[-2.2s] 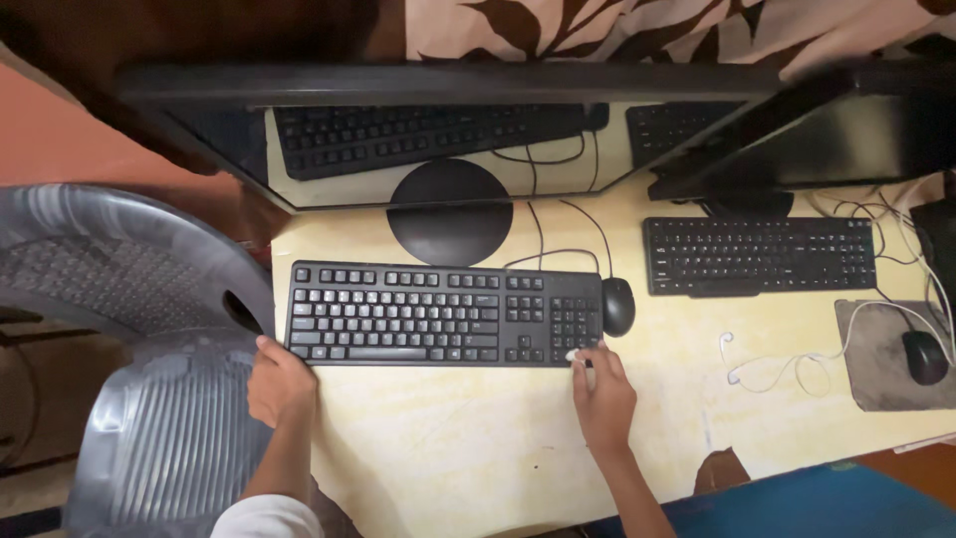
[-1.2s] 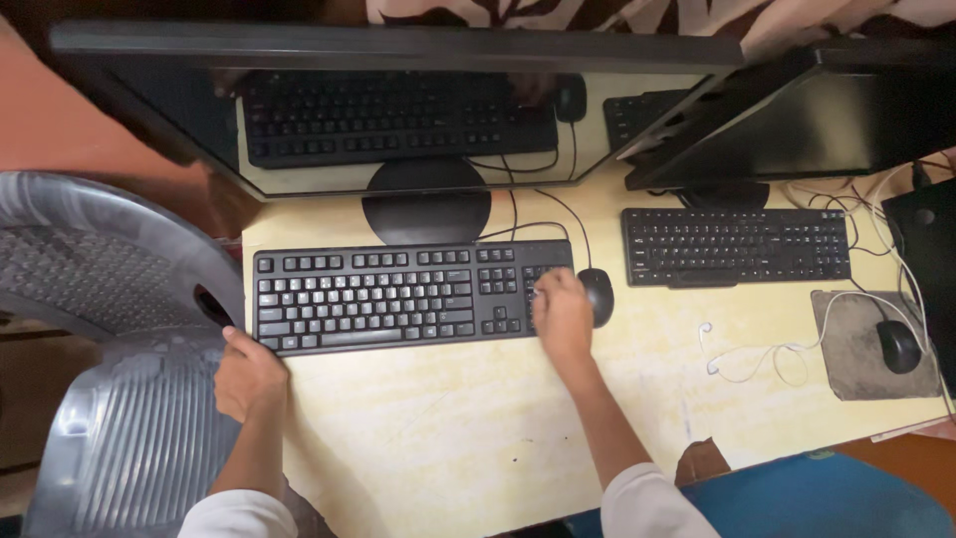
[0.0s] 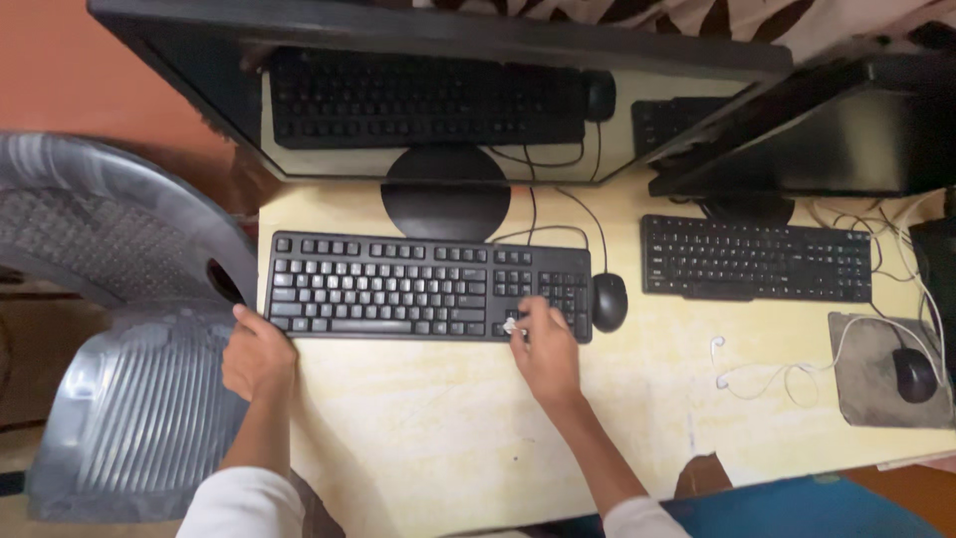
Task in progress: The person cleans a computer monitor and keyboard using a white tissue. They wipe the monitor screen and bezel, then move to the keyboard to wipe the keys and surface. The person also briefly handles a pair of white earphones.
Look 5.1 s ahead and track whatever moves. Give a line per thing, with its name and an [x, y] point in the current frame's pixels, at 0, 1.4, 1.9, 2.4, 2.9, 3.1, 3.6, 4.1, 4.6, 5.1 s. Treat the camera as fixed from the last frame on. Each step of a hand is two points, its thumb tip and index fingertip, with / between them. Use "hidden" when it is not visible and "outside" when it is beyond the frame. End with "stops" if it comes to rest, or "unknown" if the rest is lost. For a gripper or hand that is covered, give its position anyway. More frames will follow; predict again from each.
small white tissue wad: [511, 324] [481, 307] [459, 285] [475, 298] [406, 305] [377, 306] [320, 300] [276, 304] [246, 235] [268, 253]
left hand: [238, 302]/[256, 325] [247, 298]/[262, 323] [252, 299]/[264, 321] [252, 299]/[265, 317] [268, 303]/[270, 320] [283, 304]/[270, 321] [278, 313]/[266, 330] [276, 300]/[268, 322] [261, 297]/[260, 323] [256, 301]/[259, 322]
right hand: [515, 328]/[522, 308] [486, 308]/[483, 303] [460, 288]/[462, 285] [479, 301]/[482, 297] [409, 307]/[413, 300] [382, 304]/[383, 297] [323, 303]/[317, 291] [283, 311]/[270, 293] [252, 243]/[245, 223] [274, 258]/[263, 245]

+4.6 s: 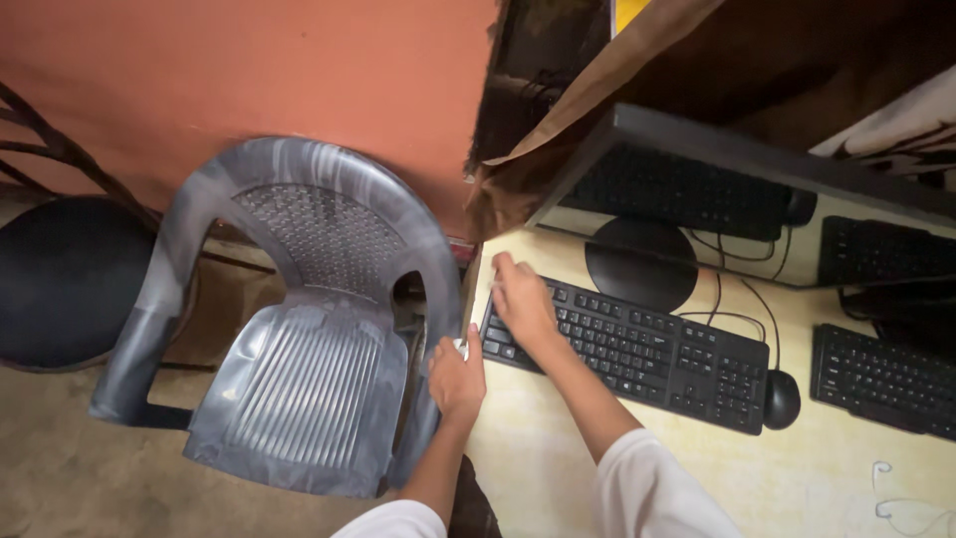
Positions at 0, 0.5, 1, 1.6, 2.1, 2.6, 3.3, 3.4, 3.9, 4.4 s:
small white tissue wad: [494, 278] [512, 299] [677, 346] [551, 316] [520, 327] [679, 375] [515, 332] [495, 333] [576, 372] [642, 399]
right hand: [497, 286]/[498, 268] [516, 304]/[511, 291] [677, 345]/[679, 338] [549, 314]/[550, 305] [521, 330]/[519, 322] [677, 377]/[679, 370] [513, 331]/[513, 326] [496, 333]/[492, 327] [577, 377]/[576, 368] [646, 398]/[645, 389]

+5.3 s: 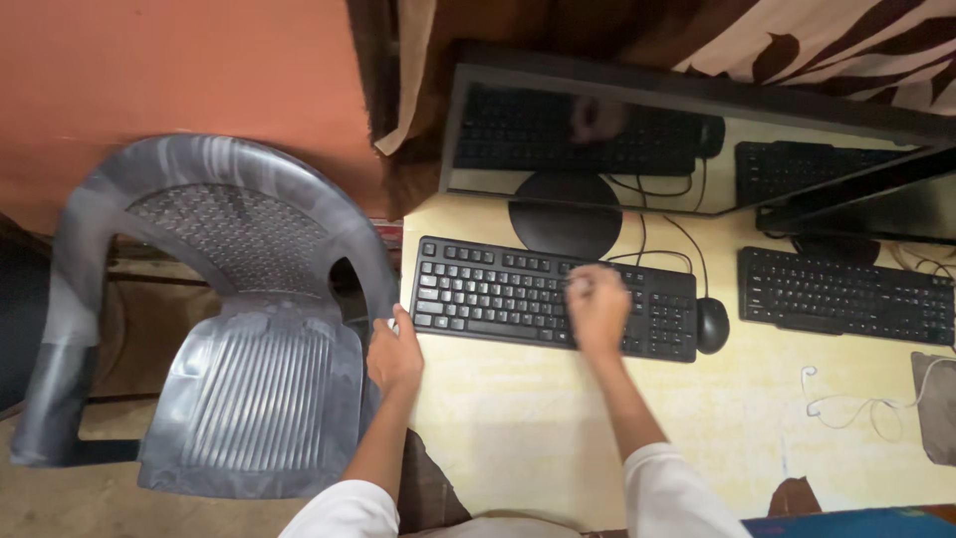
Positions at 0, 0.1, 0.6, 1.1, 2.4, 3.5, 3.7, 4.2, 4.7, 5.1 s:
small white tissue wad: [577, 281] [612, 280] [626, 302] [624, 358] [552, 265] [465, 326] [545, 314] [615, 298] [501, 266] [442, 240]
right hand: [579, 282]/[577, 275] [612, 277]/[612, 270] [625, 305]/[625, 298] [625, 358]/[624, 351] [548, 263]/[548, 256] [464, 326]/[461, 318] [541, 313]/[540, 305] [615, 303]/[616, 294] [503, 266]/[506, 249] [443, 242]/[443, 226]

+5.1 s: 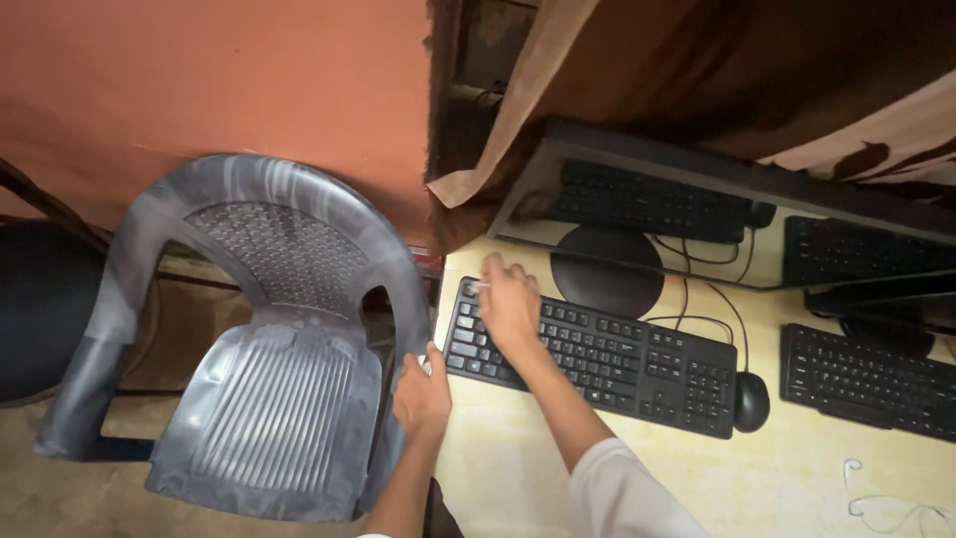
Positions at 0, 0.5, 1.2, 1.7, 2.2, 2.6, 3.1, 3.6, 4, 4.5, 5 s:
small white tissue wad: [482, 285] [561, 322] [655, 331] [693, 343] [728, 373] [693, 371] [667, 394] [623, 364] [668, 418] outside outside
crumpled white tissue: [424, 365] [426, 363] [424, 361] [425, 362] [424, 363] [422, 361] [420, 357] [426, 333] [500, 350] [724, 497] outside
left hand: [432, 346]/[419, 365] [433, 345]/[422, 364] [432, 344]/[421, 362] [434, 345]/[423, 364] [433, 345]/[421, 363] [431, 343]/[419, 361] [431, 343]/[418, 360] [441, 333]/[419, 331] [501, 366]/[504, 352] [718, 478]/[760, 479] [803, 524]/[825, 516]
right hand: [483, 287]/[486, 272] [564, 325]/[568, 311] [658, 334]/[668, 323] [694, 345]/[705, 336] [732, 373]/[732, 370] [693, 374]/[694, 366] [668, 398]/[666, 390] [621, 364]/[624, 357] [663, 421]/[661, 405] outside outside

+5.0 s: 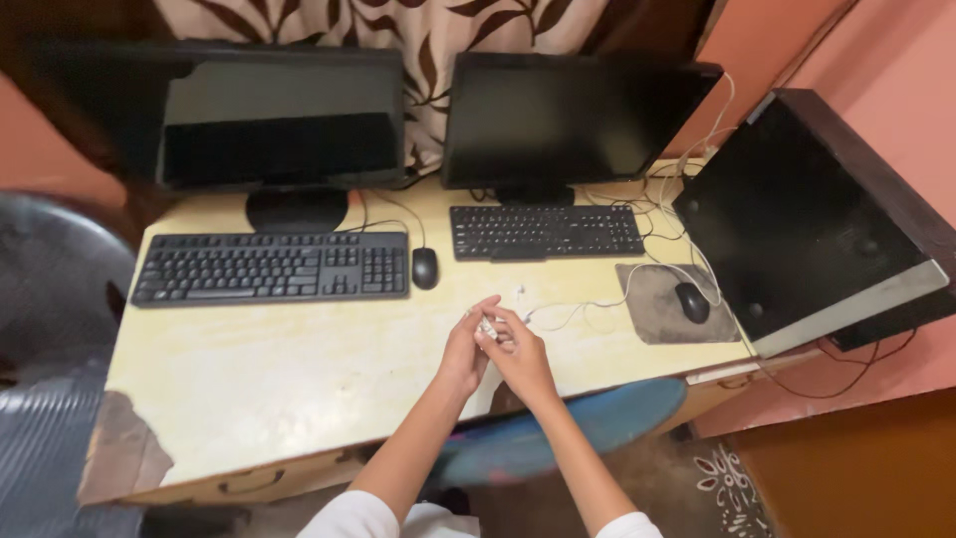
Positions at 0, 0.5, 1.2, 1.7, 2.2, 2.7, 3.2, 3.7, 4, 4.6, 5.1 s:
small white tissue wad: [491, 332] [534, 309] [578, 283] [568, 297] [531, 280] [484, 239] [489, 251] [485, 258] [533, 245] [495, 263] [491, 265]
crumpled white tissue: [484, 327] [524, 311] [518, 324] [451, 288] hidden hidden hidden hidden hidden hidden hidden
left hand: [477, 307]/[499, 298] [523, 290]/[534, 284] [520, 306]/[519, 290] [453, 270]/[428, 261] [494, 290]/[466, 258] [493, 271]/[467, 245] [497, 278]/[469, 246] stops
right hand: [481, 338]/[487, 313] [529, 317]/[530, 296] [591, 281]/[576, 273] [577, 296]/[567, 296] [535, 282]/[533, 278] [484, 238]/[483, 237] [490, 252]/[489, 251] [489, 258]/[488, 259] [540, 246]/[539, 246] [500, 265]/[496, 263] [493, 263]/[491, 264]

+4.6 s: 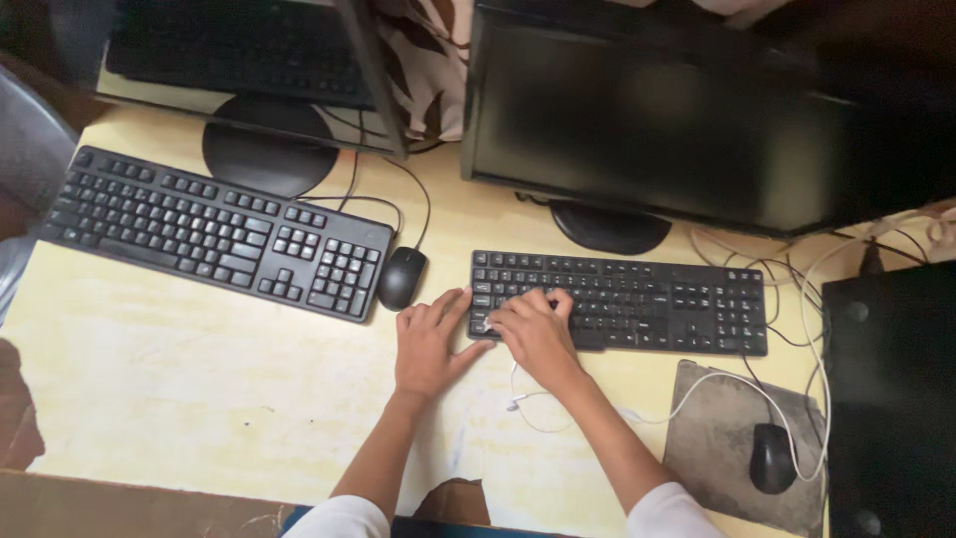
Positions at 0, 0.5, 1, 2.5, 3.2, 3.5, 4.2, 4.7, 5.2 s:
small white tissue wad: [490, 323] [486, 320] [512, 312] [475, 315] [602, 319] [613, 319] [780, 315] [753, 317] [751, 318]
slim black keyboard: [617, 303] [617, 303] [617, 303] [617, 303] [617, 303] [617, 303] [615, 276] [602, 273] [614, 248]
left hand: [491, 346]/[468, 290] [490, 346]/[470, 290] [488, 344]/[465, 288] [487, 345]/[467, 292] [489, 343]/[465, 286] [491, 343]/[467, 287] [466, 263]/[453, 235] [450, 246]/[434, 228] [471, 198]/[442, 202]
right hand: [495, 328]/[492, 323] [490, 318]/[487, 318] [515, 314]/[516, 311] [475, 318]/[478, 318] [600, 324]/[601, 323] [617, 324]/[622, 323] [777, 316]/[784, 315] [754, 316]/[756, 313] [757, 310]/[754, 311]

